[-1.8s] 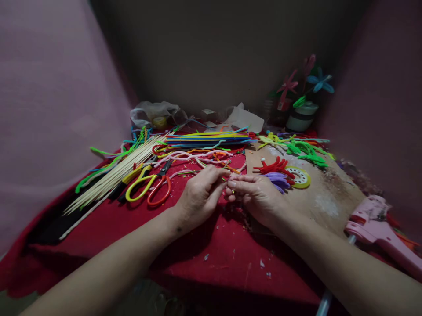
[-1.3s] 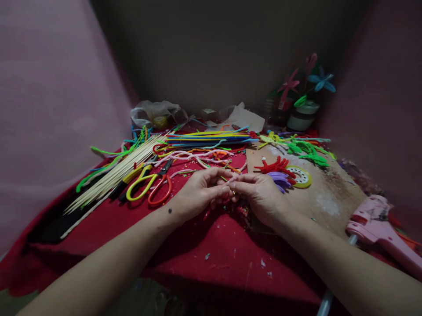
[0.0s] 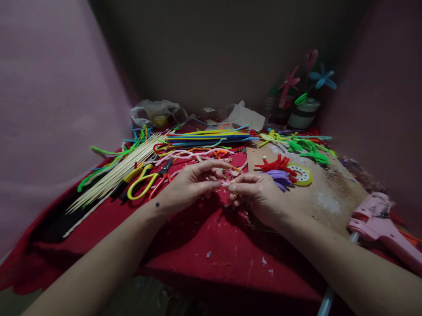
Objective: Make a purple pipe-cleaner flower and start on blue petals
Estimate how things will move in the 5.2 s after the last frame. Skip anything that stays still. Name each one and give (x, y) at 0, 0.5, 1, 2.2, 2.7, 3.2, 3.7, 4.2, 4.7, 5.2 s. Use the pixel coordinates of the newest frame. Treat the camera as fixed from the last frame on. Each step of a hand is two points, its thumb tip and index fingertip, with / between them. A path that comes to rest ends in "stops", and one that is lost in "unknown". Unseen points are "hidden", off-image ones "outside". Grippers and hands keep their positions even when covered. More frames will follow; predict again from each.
bunch of yellow-tipped flower stamens: (228, 184) (229, 189) (227, 187) (231, 187) (229, 186) (232, 188) (229, 194) (227, 188) (227, 193) (225, 187)
left hand: (226, 183)/(232, 171) (227, 190)/(229, 193) (223, 187)/(226, 189) (227, 186)/(226, 192) (227, 186)/(230, 177) (223, 193)/(231, 195) (222, 196)/(223, 202) (228, 184)/(223, 188) (224, 193)/(222, 199) (225, 178)/(222, 186)
right hand: (228, 188)/(230, 191) (225, 192)/(229, 197) (225, 189)/(226, 193) (232, 190)/(228, 198) (231, 192)/(230, 198) (230, 196)/(234, 200) (230, 200)/(232, 205) (235, 191)/(232, 200) (232, 195)/(230, 204) (231, 191)/(227, 196)

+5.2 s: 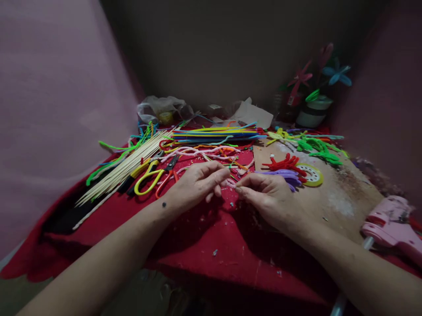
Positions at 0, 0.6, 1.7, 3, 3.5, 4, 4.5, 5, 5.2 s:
bunch of yellow-tipped flower stamens: (233, 185) (234, 187) (233, 176) (253, 166) (264, 162) (265, 159) (267, 159) stops
thin green stem stick: hidden hidden hidden hidden (217, 185) (218, 182) (219, 179) (223, 188) (225, 190)
left hand: (233, 175)/(230, 184) (227, 188)/(229, 193) (231, 177)/(228, 183) (235, 178)/(230, 186) (218, 166)/(219, 171) (229, 170)/(225, 176) (235, 172)/(229, 177) (241, 180)/(233, 185) (242, 183)/(234, 188)
right hand: (239, 189)/(234, 195) (234, 191)/(236, 199) (237, 183)/(234, 177) (246, 169)/(248, 174) (252, 163)/(258, 167) (253, 163)/(258, 168) (255, 160)/(258, 165) (258, 159)/(261, 162) (258, 160)/(260, 161)

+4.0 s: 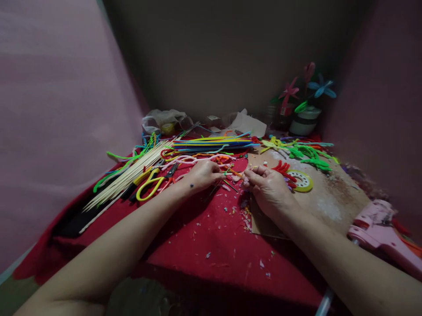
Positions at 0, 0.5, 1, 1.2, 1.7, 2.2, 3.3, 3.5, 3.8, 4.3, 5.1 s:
bunch of yellow-tipped flower stamens: (255, 167) (256, 166) (256, 165) (256, 165) (255, 167) (256, 166) (252, 168) (251, 167) (251, 167) (251, 166) (221, 150)
thin green stem stick: (214, 189) (213, 185) (217, 193) (218, 195) (224, 197) hidden hidden hidden hidden hidden (202, 175)
left hand: (225, 177)/(221, 182) (227, 178)/(222, 184) (233, 186)/(226, 191) (234, 189)/(226, 194) (247, 179)/(245, 181) (243, 174)/(244, 180) (248, 174)/(246, 181) (247, 172)/(245, 180) (244, 172)/(243, 178) (244, 174)/(245, 180) (220, 159)/(217, 158)
right hand: (244, 170)/(249, 175) (245, 168)/(249, 172) (248, 166)/(251, 169) (247, 167)/(250, 169) (247, 168)/(252, 170) (249, 167)/(254, 168) (247, 170)/(250, 170) (247, 171)/(248, 170) (245, 172)/(248, 170) (245, 169)/(246, 171) (305, 131)/(309, 136)

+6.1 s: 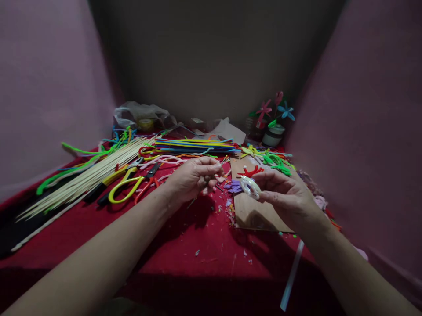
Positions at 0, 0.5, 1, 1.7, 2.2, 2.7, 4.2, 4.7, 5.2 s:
bunch of yellow-tipped flower stamens: (224, 162) (226, 170) (223, 163) (228, 173) (224, 165) (231, 173) (227, 170) (228, 169) (237, 176)
thin green stem stick: (200, 193) hidden hidden hidden (202, 204) (203, 201) (198, 207) hidden hidden
white perforated wire spool: (251, 187) (229, 184) (228, 184) (229, 184) (230, 182) (230, 188) (228, 187) (231, 193) (231, 189)
left hand: (223, 168)/(221, 169) (227, 171)/(227, 176) (224, 169)/(220, 174) (228, 175)/(224, 181) (224, 171)/(222, 172) (229, 176)/(229, 181) (227, 176)/(225, 179) (228, 173)/(226, 179) (236, 182)/(236, 186)
right hand: (258, 195)/(256, 179) (233, 190)/(228, 177) (233, 190)/(232, 176) (232, 191)/(233, 175) (239, 187)/(240, 169) (235, 186)/(234, 175) (236, 180)/(237, 189) (234, 177)/(240, 187) (229, 180)/(233, 183)

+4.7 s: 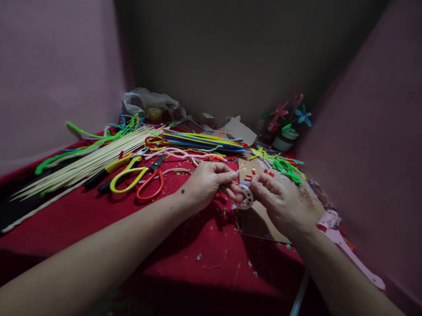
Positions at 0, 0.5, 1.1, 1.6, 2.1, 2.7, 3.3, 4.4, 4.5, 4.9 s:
bunch of yellow-tipped flower stamens: (241, 170) (252, 179) (241, 169) (241, 169) (240, 171) (241, 173) (239, 173) (237, 172) stops
left hand: (241, 175)/(239, 180) (249, 185)/(249, 190) (241, 172)/(237, 176) (237, 174)/(237, 179) (239, 175)/(238, 178) (237, 179)/(237, 181) (237, 178)/(237, 178) (232, 179)/(233, 175) stops
right hand: (249, 180)/(254, 192) (243, 182)/(246, 186) (238, 197)/(239, 179) (243, 191)/(244, 177) (245, 190)/(245, 184) (251, 183)/(251, 189) (261, 187)/(259, 192) (250, 186)/(251, 183) (250, 186)/(251, 184) (253, 187)/(255, 187)

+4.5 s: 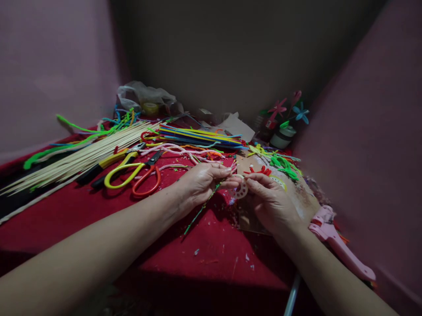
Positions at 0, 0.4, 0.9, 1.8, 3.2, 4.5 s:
bunch of yellow-tipped flower stamens: (235, 168) (234, 165) (239, 167) (243, 185) (244, 182) (247, 176)
white perforated wire spool: (239, 186) (239, 184) (240, 191) (239, 203) (240, 201) (243, 196)
left hand: (230, 174)/(230, 171) (231, 173)/(229, 170) (235, 174)/(233, 176) (239, 190)/(240, 193) (240, 187)/(242, 192) (240, 180)/(240, 188)
right hand: (248, 181)/(249, 179) (250, 182)/(253, 183) (250, 179)/(251, 180) (240, 186)/(239, 185) (246, 183)/(242, 175) (249, 181)/(249, 184)

